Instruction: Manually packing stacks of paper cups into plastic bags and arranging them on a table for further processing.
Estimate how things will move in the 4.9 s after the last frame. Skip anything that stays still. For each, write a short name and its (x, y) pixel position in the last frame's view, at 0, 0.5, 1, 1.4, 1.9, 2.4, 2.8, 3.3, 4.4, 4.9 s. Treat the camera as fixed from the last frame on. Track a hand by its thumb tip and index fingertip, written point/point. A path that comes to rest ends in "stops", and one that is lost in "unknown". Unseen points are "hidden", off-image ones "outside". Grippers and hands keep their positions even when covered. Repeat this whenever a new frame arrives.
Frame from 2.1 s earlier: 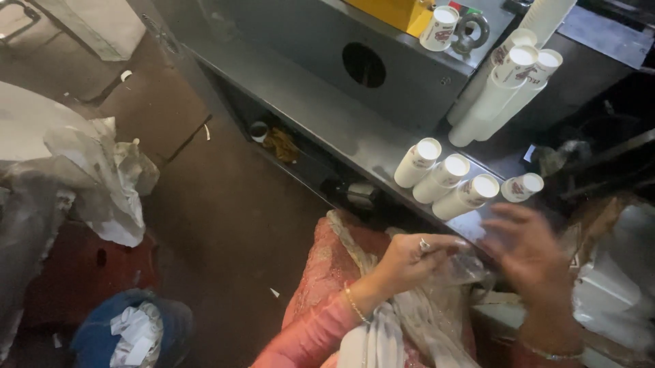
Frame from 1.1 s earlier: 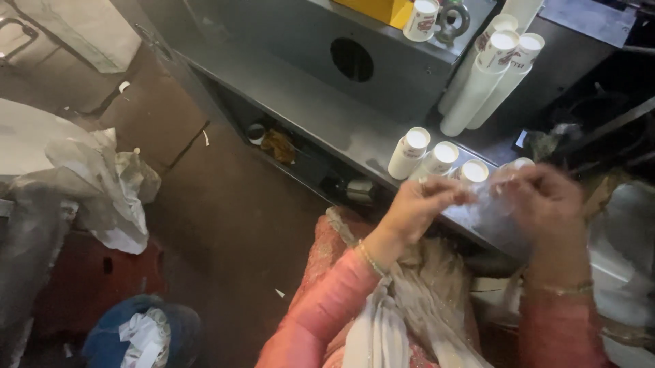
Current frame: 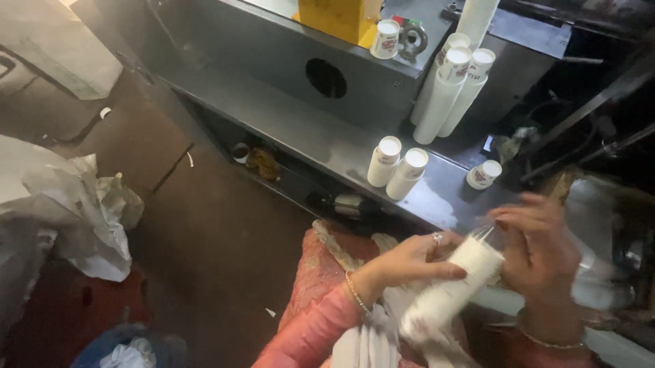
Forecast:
short stack of paper cups: (452, 286) (426, 297) hidden hidden hidden hidden hidden hidden hidden hidden
clear plastic bag: (461, 276) (429, 303) hidden hidden hidden hidden hidden hidden hidden hidden
tall stack of paper cups: (441, 98) (441, 98) (441, 98) (429, 103) (461, 180) (466, 194) (458, 188) (456, 186) (423, 199) (419, 198)
left hand: (457, 264)/(466, 247) (478, 298)/(472, 281) (404, 217)/(405, 223) (385, 224)/(385, 230) (430, 213)/(420, 198) (434, 225)/(426, 214) (421, 211)/(418, 217) (429, 207)/(429, 216) (407, 227)/(407, 223) (389, 228)/(386, 226)
right hand: (493, 226)/(491, 225) (468, 303)/(470, 281) (568, 277)/(575, 270) (427, 72)/(458, 56) (474, 166)/(479, 147) (454, 212)/(462, 184) (444, 204)/(452, 185) (440, 204)/(450, 183) (420, 217)/(428, 197) (438, 125)/(454, 116)

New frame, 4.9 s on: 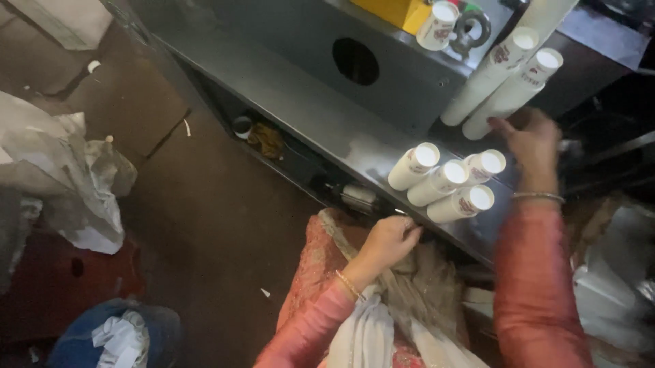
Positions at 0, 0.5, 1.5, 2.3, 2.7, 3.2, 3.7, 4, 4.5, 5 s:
tall stack of paper cups: (460, 204) (460, 204) (459, 204) (469, 203) (466, 204) (463, 206) (462, 201) (478, 203) (523, 212) (523, 212)
tall stack of paper cups: (511, 96) (593, 142) (549, 185) (492, 143) stops
small stack of paper cups: hidden hidden hidden hidden hidden hidden (546, 192) (528, 197) (584, 210) (584, 210)
left hand: (420, 231)/(416, 228) (428, 229)/(426, 224) (463, 209)/(458, 221) (441, 219)/(436, 218) (455, 209)/(445, 217) (475, 220)/(465, 230) (476, 216)/(472, 230) (473, 218)/(466, 229) (459, 237)/(447, 244) (507, 246)/(492, 250)
right hand: (491, 124)/(510, 116) (542, 168)/(573, 148) (477, 209)/(490, 191) (453, 223)/(467, 205) (465, 225)/(479, 208) (488, 216)/(501, 189) (550, 193)/(581, 176) (512, 206)/(539, 199) (599, 252)/(605, 252) outside

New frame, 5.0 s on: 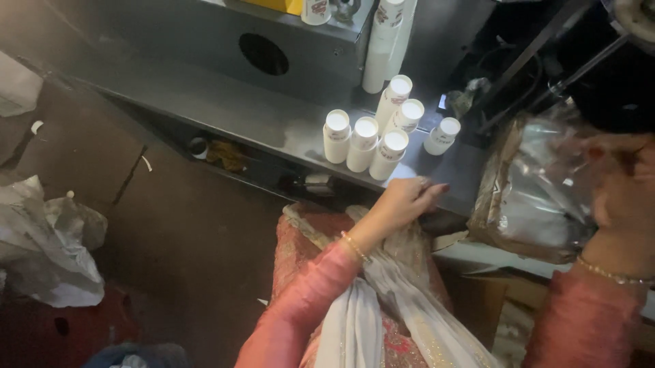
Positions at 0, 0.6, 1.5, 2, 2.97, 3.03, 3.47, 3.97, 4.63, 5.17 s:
tall stack of paper cups: (388, 155) (388, 155) (388, 155) (391, 225) (578, 318) hidden hidden hidden hidden hidden
short stack of paper cups: (405, 119) (405, 119) (405, 119) (405, 119) (405, 119) (405, 119) (405, 119) (405, 119) (405, 119) (392, 159)
clear plastic bag: (568, 164) (481, 219) (462, 182) (404, 231) (574, 316) hidden hidden hidden hidden hidden
clear plastic bag: hidden hidden hidden hidden hidden hidden hidden hidden (406, 229) (408, 282)
left hand: (444, 189)/(437, 197) (444, 198)/(452, 190) (412, 175)/(417, 170) (385, 193)/(385, 191) (450, 265)/(473, 251) (458, 300)/(494, 286) (436, 283)/(470, 269) (445, 242)/(469, 223) (398, 189)/(396, 194) (411, 245)/(411, 239)
right hand: (591, 149)/(587, 153) (472, 199)/(459, 196) (442, 150)/(441, 154) (411, 187)/(410, 178) (570, 267)/(571, 252) (593, 255)/(594, 242) (541, 168)/(546, 169) unknown

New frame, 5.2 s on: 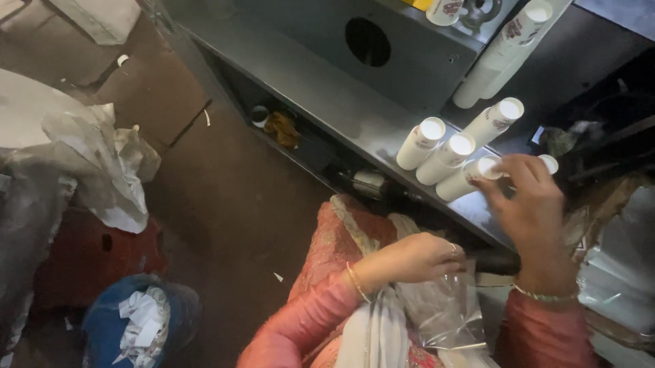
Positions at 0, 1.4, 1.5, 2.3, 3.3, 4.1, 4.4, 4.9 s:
short stack of paper cups: (467, 179) (483, 176) (483, 176) (483, 176) (462, 208) (438, 288) outside hidden
clear plastic bag: (445, 307) (474, 285) (473, 291) (477, 296) (473, 197) (435, 291) outside hidden
left hand: (459, 270)/(459, 264) (475, 264)/(477, 260) (477, 258)/(477, 250) (460, 234)/(468, 233) (429, 204)/(430, 206) (482, 278)/(481, 263) (459, 226)/(460, 226) (454, 224)/(454, 224)
right hand: (480, 182)/(500, 168) (511, 249)/(500, 250) (499, 257)/(489, 251) (512, 242)/(496, 246) (467, 206)/(471, 195) (479, 295)/(491, 285) (625, 323)/(621, 324) (617, 231)/(620, 221)

